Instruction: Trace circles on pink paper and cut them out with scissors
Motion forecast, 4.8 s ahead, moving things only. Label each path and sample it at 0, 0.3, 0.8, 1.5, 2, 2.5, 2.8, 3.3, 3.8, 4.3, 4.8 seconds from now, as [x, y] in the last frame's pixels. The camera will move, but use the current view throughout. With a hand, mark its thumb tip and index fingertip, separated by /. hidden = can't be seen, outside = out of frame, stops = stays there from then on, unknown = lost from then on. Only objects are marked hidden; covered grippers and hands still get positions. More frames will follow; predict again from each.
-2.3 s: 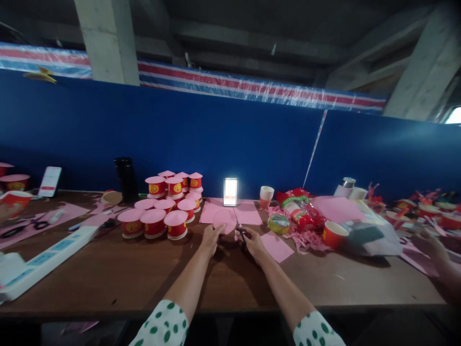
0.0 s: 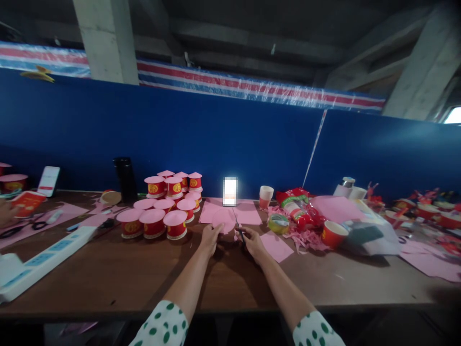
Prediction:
right hand: [236, 232]/[235, 229] [236, 232]/[235, 230] [236, 232]/[236, 229] [237, 231]/[236, 229] [237, 232]/[236, 229] [236, 232]/[235, 229] [236, 232]/[236, 229] [236, 233]/[235, 230] [238, 230]/[238, 228] [240, 230]/[245, 236] [241, 229]/[243, 234]

